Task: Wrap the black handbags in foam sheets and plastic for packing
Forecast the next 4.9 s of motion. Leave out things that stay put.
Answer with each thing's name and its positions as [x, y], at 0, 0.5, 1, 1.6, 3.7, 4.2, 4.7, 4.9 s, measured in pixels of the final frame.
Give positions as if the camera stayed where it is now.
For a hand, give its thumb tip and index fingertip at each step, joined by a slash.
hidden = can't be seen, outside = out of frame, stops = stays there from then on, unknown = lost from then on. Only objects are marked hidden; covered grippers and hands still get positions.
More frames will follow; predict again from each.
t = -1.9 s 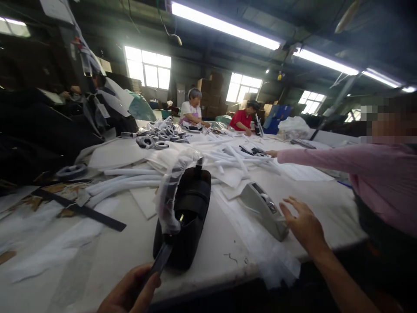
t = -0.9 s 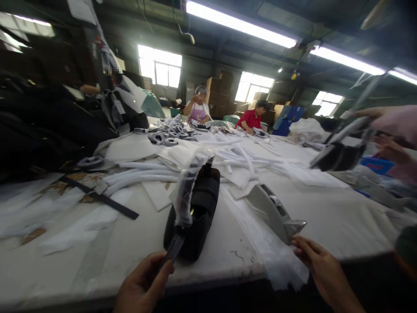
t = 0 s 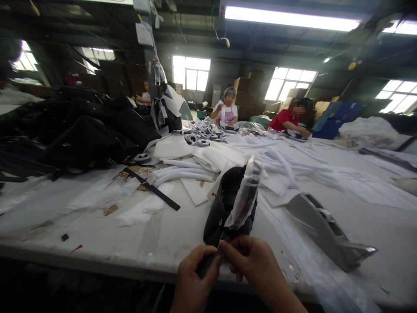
black handbag: [231, 209] [232, 210] [231, 212] [231, 210] hidden hidden [226, 220] [226, 222]
thin translucent foam sheet: hidden hidden hidden hidden hidden hidden [204, 150] [223, 171]
left hand: [221, 256]/[220, 257] [220, 254]/[218, 260] [222, 258]/[219, 272] [226, 261]/[223, 282] [181, 250]/[182, 223] [162, 166]/[163, 161] [226, 178]/[230, 168] [220, 251]/[238, 214]
right hand: [219, 241]/[227, 260] [229, 254]/[224, 265] [220, 248]/[215, 253] [215, 256]/[212, 255] unknown

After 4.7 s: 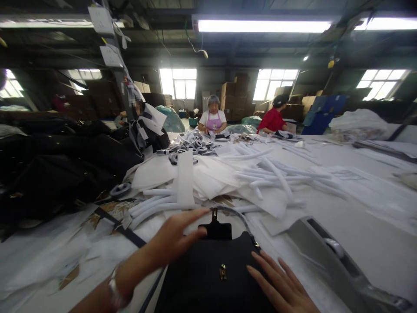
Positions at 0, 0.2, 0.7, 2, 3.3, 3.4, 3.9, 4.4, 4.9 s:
thin translucent foam sheet: [185, 178] [208, 203] [206, 206] [206, 206] [218, 235] [219, 235] [219, 237] [220, 245] [226, 271]
left hand: [204, 229]/[210, 210] outside/[223, 284] [197, 311]/[217, 304] outside/[220, 301] [207, 282]/[219, 275] [210, 276]/[223, 271] [218, 278]/[221, 278] outside/[217, 312] outside/[216, 306]
right hand: [260, 306]/[250, 271] outside/[229, 264] [240, 301]/[219, 291] [214, 267]/[210, 264] [233, 267]/[223, 248] [234, 265]/[224, 248] [234, 266]/[224, 250] [235, 288]/[217, 264] outside/[212, 294]

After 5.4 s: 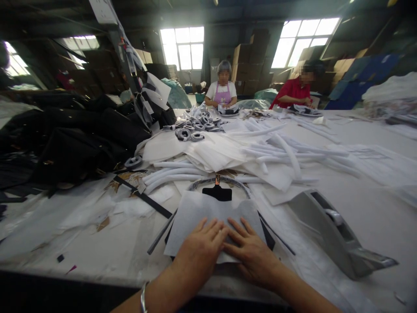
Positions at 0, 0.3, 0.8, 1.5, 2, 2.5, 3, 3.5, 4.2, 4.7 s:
thin translucent foam sheet: [214, 222] [217, 226] [220, 229] stops
left hand: [221, 247]/[232, 235] [210, 242]/[220, 227] [212, 241]/[221, 226] [212, 240]/[220, 227] [213, 240]/[220, 227] [215, 249]/[221, 230] [215, 251]/[216, 228] [216, 252]/[216, 232] stops
right hand: [238, 261]/[215, 241] [238, 258]/[219, 233] [248, 250]/[235, 244] [228, 239]/[219, 238] [231, 242]/[222, 241] [239, 248]/[225, 233] [225, 236]/[221, 234] stops

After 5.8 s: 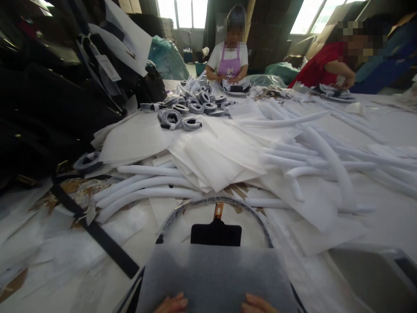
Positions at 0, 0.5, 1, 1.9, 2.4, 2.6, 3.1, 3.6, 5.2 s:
black handbag: [215, 283] [215, 283] [215, 283] [215, 283] [215, 283] [215, 283] [220, 300] [219, 307] outside
thin translucent foam sheet: [215, 280] [216, 280] [214, 290] [215, 282] [209, 293] outside outside stops

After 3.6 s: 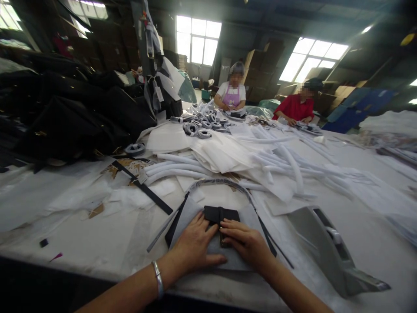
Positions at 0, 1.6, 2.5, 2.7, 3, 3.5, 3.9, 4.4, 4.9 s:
white rectangular foam pad: hidden hidden hidden [264, 202] [266, 204] [264, 205] [235, 245] [223, 234] [221, 237]
left hand: [225, 262]/[222, 226] [224, 254]/[228, 255] unknown
right hand: [225, 240]/[219, 232] [228, 278]/[226, 240] [274, 195]/[276, 190] [275, 193]/[277, 190] [280, 205]/[274, 198] [276, 202]/[275, 199] [217, 254]/[213, 230] [209, 243]/[205, 218] [212, 252]/[207, 233]

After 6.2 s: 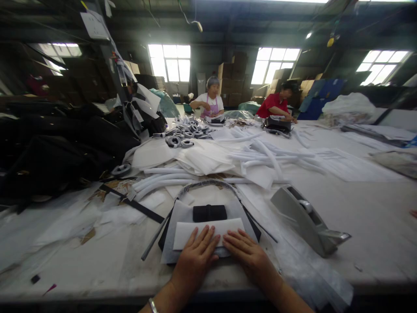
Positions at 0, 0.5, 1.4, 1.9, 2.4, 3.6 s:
curved white foam tube: [272, 159] [272, 159] [272, 159] [272, 142] [281, 190] hidden
right hand: [237, 253]/[223, 246] [242, 258]/[242, 264] [264, 185]/[260, 187] [270, 148]/[272, 148] [313, 224]/[303, 212] [230, 271]/[218, 270]

